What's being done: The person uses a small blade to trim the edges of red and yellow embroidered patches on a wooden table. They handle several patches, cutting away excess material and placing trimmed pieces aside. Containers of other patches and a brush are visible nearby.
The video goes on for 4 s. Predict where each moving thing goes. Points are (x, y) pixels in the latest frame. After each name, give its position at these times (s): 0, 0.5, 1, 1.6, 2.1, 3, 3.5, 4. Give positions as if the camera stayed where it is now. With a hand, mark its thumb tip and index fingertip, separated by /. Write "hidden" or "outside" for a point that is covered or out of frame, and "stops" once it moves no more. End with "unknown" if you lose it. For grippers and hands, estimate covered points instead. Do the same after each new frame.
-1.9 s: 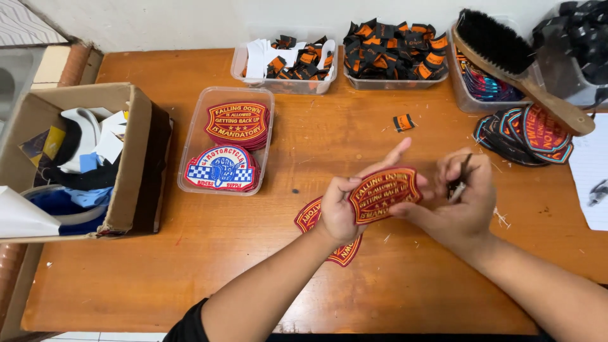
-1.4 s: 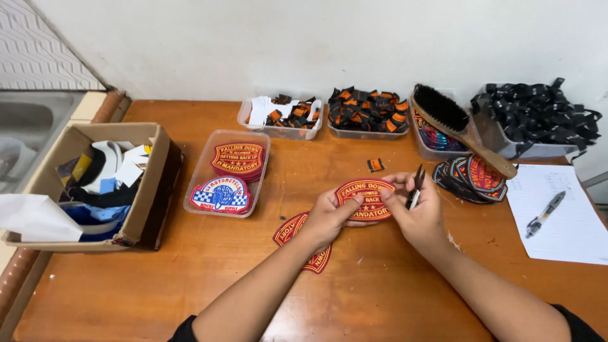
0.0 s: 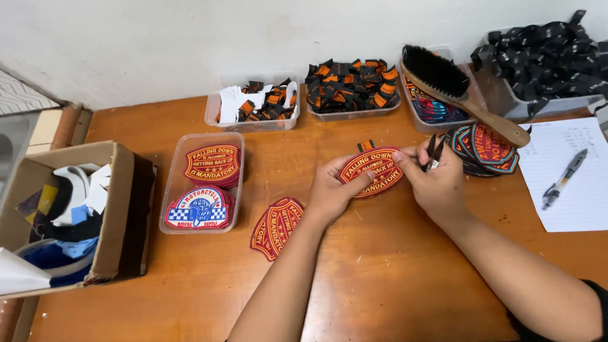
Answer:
red and yellow embroidered patch: (371, 173) (381, 156) (366, 178) (370, 185) (379, 191) (383, 197) (381, 193) (377, 192)
small black thread snips: (433, 155) (450, 169) (422, 178) (427, 164) (416, 171) (413, 176) stops
left hand: (373, 175)/(367, 155) (355, 154)/(353, 137) (362, 161)/(371, 140) (378, 173)/(388, 159) (387, 181)/(389, 173) (392, 185)/(395, 184) (389, 187)/(392, 186) (395, 190)/(393, 172)
right hand: (392, 152)/(420, 164) (402, 148)/(431, 174) (379, 167)/(410, 187) (409, 153)/(420, 167) (403, 170)/(402, 161) (402, 175)/(401, 167) (400, 173)/(396, 167) (400, 175)/(394, 170)

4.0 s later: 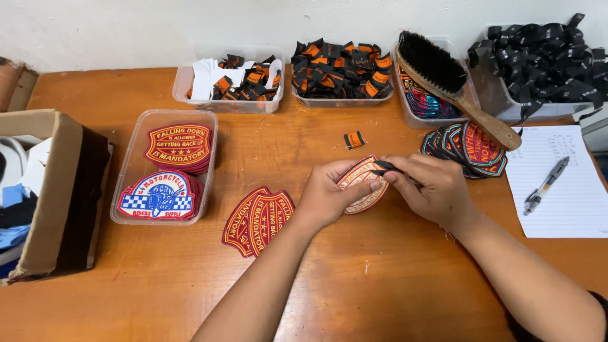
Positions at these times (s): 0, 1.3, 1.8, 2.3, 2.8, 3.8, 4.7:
red and yellow embroidered patch: (362, 185) (370, 195) (365, 185) stops
small black thread snips: (396, 172) (414, 172) (410, 162) (394, 167) stops
left hand: (381, 184)/(380, 166) (380, 199)/(380, 185) (374, 185)/(376, 172) (371, 181)/(374, 168) (374, 181)/(376, 171) (372, 178)/(374, 167) (372, 178)/(376, 166)
right hand: (387, 169)/(381, 163) (378, 190)/(393, 160) (396, 162)/(395, 152) (387, 166)/(387, 161) (384, 169)/(383, 162) stops

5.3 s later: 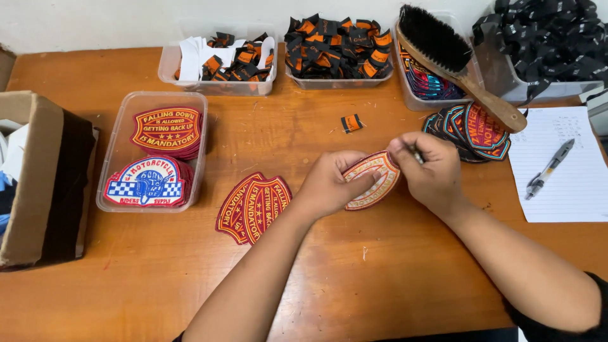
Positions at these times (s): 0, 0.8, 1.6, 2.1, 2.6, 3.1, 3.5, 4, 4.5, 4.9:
red and yellow embroidered patch: (371, 181) (368, 184) (369, 184) (365, 178) (364, 169) (364, 175) (361, 176) (361, 173) (361, 176) (359, 179)
small black thread snips: (416, 154) (404, 161) (435, 132) (399, 159) (397, 158) (390, 161) (385, 164) (395, 163) (397, 171) (396, 174)
left hand: (377, 180)/(383, 169) (384, 183)/(386, 164) (376, 183)/(381, 162) (361, 164)/(374, 152) (374, 173)/(374, 141) (377, 181)/(380, 157) (376, 180)/(377, 156) (369, 170)/(372, 153) (371, 164)/(373, 162) (369, 157)/(369, 165)
right hand: (394, 140)/(392, 149) (370, 169)/(378, 152) (415, 126)/(407, 132) (386, 160)/(393, 157) (384, 158)/(392, 155) (379, 163)/(387, 159) (377, 162)/(383, 165) (384, 164)/(392, 160) (388, 179)/(396, 170) (384, 179)/(391, 172)

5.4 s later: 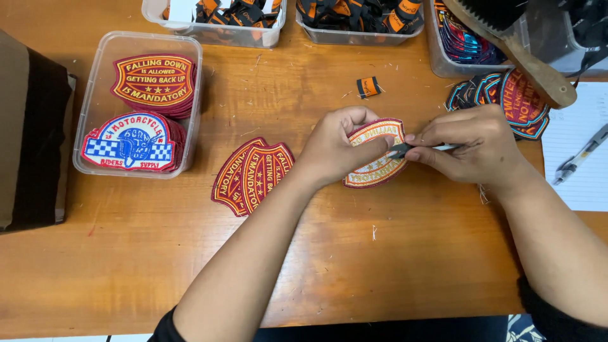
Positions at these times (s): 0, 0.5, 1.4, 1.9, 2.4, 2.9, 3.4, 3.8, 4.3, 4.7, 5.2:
red and yellow embroidered patch: (374, 153) (374, 151) (375, 143) (377, 125) (377, 121) (374, 115) (374, 114) (374, 116) (371, 116) (371, 115) (384, 125)
small black thread snips: (418, 149) (416, 149) (419, 152) (421, 130) (417, 126) (411, 123) (419, 123) (413, 127) (407, 129) (408, 128) (433, 118)
left hand: (390, 137)/(384, 136) (389, 138)/(384, 131) (385, 131)/(380, 125) (377, 114)/(375, 106) (387, 130)/(381, 99) (386, 126)/(381, 100) (379, 115)/(379, 98) (379, 114)/(381, 101) (378, 115)/(378, 96) (378, 115)/(378, 97) (377, 115)/(389, 110)
right hand: (405, 154)/(417, 150) (402, 154)/(412, 152) (404, 158)/(414, 153) (404, 134)/(417, 130) (404, 122)/(411, 121) (402, 119)/(409, 125) (408, 116)/(418, 120) (400, 121)/(409, 125) (397, 124)/(406, 130) (398, 123)/(410, 131) (390, 130)/(419, 95)

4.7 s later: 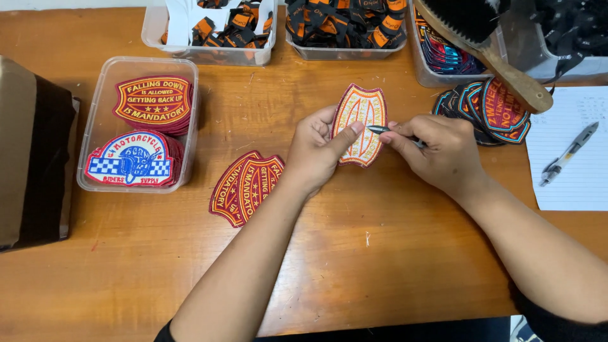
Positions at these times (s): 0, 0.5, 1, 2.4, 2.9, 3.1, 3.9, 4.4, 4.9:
red and yellow embroidered patch: (359, 124) (372, 133) (369, 135) (371, 131) (369, 132) (370, 134) (361, 117) stops
small black thread snips: (395, 135) (419, 125) (397, 136) (415, 123) (410, 127) (411, 130) (411, 124) (405, 128) (405, 129)
left hand: (365, 124)/(365, 107) (365, 124)/(377, 119) (367, 130)/(380, 122) (370, 126)/(379, 110) (374, 133)/(377, 109) (372, 132)/(375, 108) (378, 137)/(370, 110) (378, 139)/(373, 121) (379, 138)/(373, 122)
right hand: (385, 131)/(397, 138) (379, 138)/(404, 104) (371, 136)/(377, 128) (396, 116)/(393, 133) (377, 142)/(391, 135) (382, 135)/(391, 134) (392, 123)/(395, 110) (388, 127)/(392, 114) (388, 127)/(394, 119)

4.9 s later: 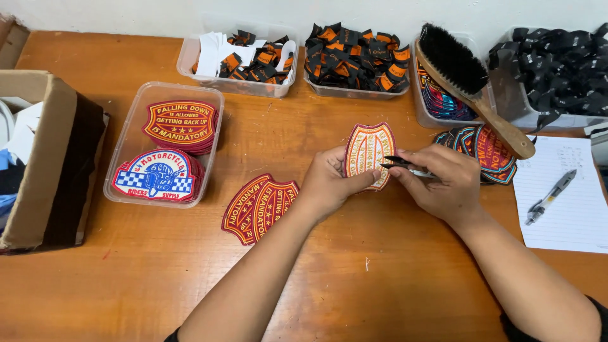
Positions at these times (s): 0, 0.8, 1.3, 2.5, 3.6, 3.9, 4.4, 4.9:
left hand: (384, 173)/(379, 158) (383, 175)/(380, 162) (382, 175)/(379, 165) (381, 172)/(376, 159) (377, 166)/(376, 166) (375, 166)/(376, 165) (373, 162)/(373, 162) (371, 156)/(378, 161)
right hand: (392, 163)/(398, 157) (392, 165)/(399, 159) (391, 168)/(400, 163) (394, 164)/(404, 165) (393, 170)/(401, 170) (392, 169)/(402, 171) (391, 166)/(402, 171) (385, 162)/(399, 156)

